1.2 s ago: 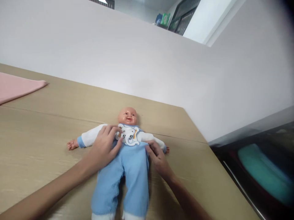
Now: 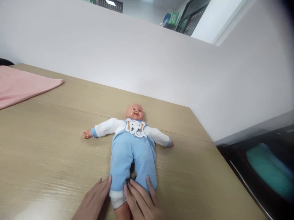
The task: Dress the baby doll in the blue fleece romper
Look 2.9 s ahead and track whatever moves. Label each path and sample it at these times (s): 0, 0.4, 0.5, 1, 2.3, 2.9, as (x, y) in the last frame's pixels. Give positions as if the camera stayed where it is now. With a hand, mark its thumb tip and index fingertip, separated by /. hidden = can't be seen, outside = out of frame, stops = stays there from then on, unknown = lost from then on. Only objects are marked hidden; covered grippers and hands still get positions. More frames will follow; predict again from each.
right hand: (130, 201)/(123, 189) (136, 200)/(125, 194) (133, 196)/(124, 197) (144, 198)/(145, 178) (164, 146)/(169, 137) (159, 141)/(166, 122)

